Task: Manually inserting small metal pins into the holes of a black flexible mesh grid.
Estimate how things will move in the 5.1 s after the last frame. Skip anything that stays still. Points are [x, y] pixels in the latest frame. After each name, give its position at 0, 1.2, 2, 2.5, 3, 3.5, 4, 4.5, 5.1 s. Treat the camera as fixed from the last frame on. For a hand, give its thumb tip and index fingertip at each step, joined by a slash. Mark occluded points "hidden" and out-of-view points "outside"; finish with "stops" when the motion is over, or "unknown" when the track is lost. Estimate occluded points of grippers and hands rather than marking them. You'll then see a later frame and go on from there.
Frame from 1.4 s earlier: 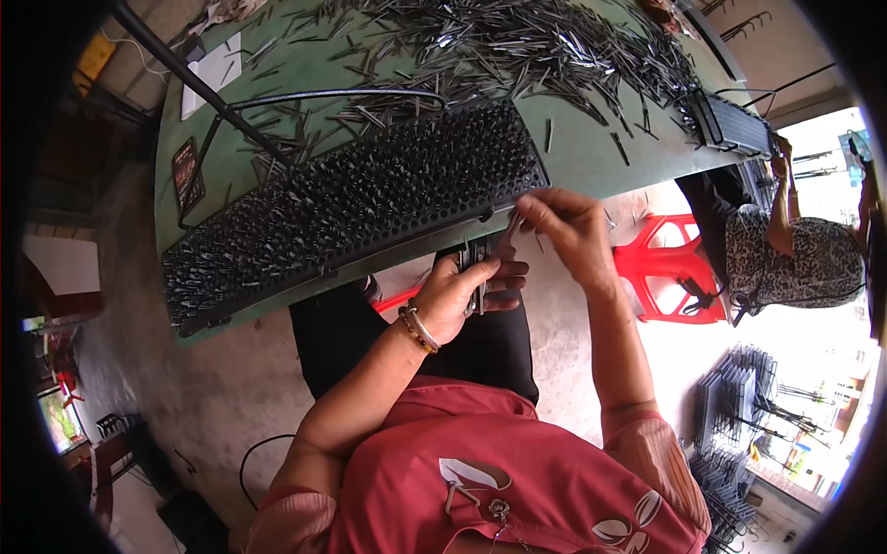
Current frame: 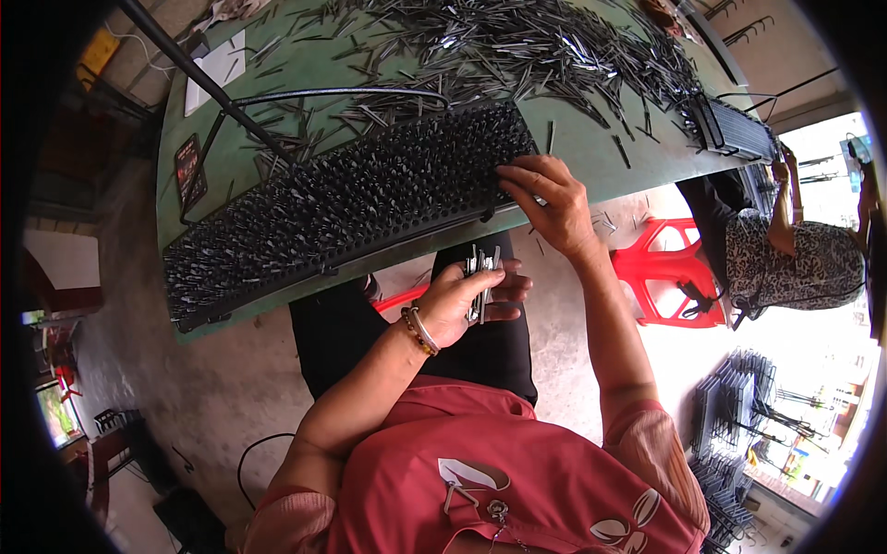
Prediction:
bundle of metal pins: [480, 281] [479, 276] [486, 269] [500, 261] [495, 269] [503, 280] [497, 275] [491, 269] [496, 251]
thin metal pin: hidden hidden hidden [536, 173] [555, 186] hidden hidden hidden hidden
left hand: [499, 271]/[517, 266] [495, 262]/[515, 259] [505, 259]/[523, 252] [522, 253]/[537, 251] [519, 263]/[533, 261] [528, 276]/[542, 273] [513, 261]/[537, 257] [521, 263]/[531, 260] [520, 234]/[532, 237]
right hand: [513, 186]/[507, 168] [523, 176]/[521, 163] [507, 238]/[507, 240] [550, 163]/[550, 156] [537, 175]/[539, 162] [536, 178]/[535, 163] [538, 178]/[538, 161] [519, 246]/[519, 248] [562, 189]/[558, 186]

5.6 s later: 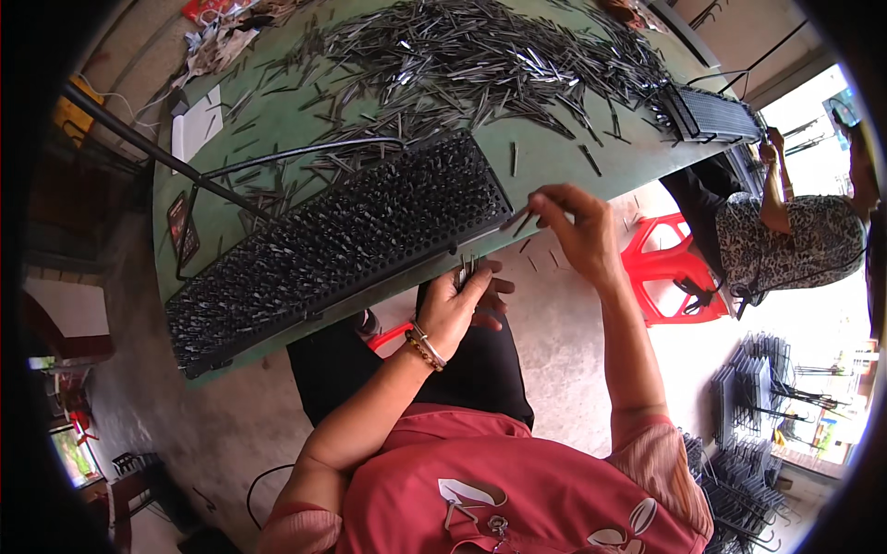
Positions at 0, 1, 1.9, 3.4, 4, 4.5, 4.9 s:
bundle of metal pins: [466, 280] [464, 286] [459, 287] [463, 292] [441, 276] hidden hidden
thin metal pin: [516, 217] [493, 286] [512, 188] [536, 210] hidden hidden hidden
left hand: [488, 268]/[499, 271] [482, 282]/[496, 284] [480, 284]/[491, 285] [480, 292]/[495, 295] [467, 249]/[488, 252] [297, 118]/[331, 118] [240, 407]/[236, 396]
right hand: [532, 208]/[530, 204] [499, 255]/[499, 253] [526, 173]/[532, 169] [520, 188]/[525, 180] [507, 303]/[496, 307] [450, 329]/[451, 325] [465, 198]/[460, 184]

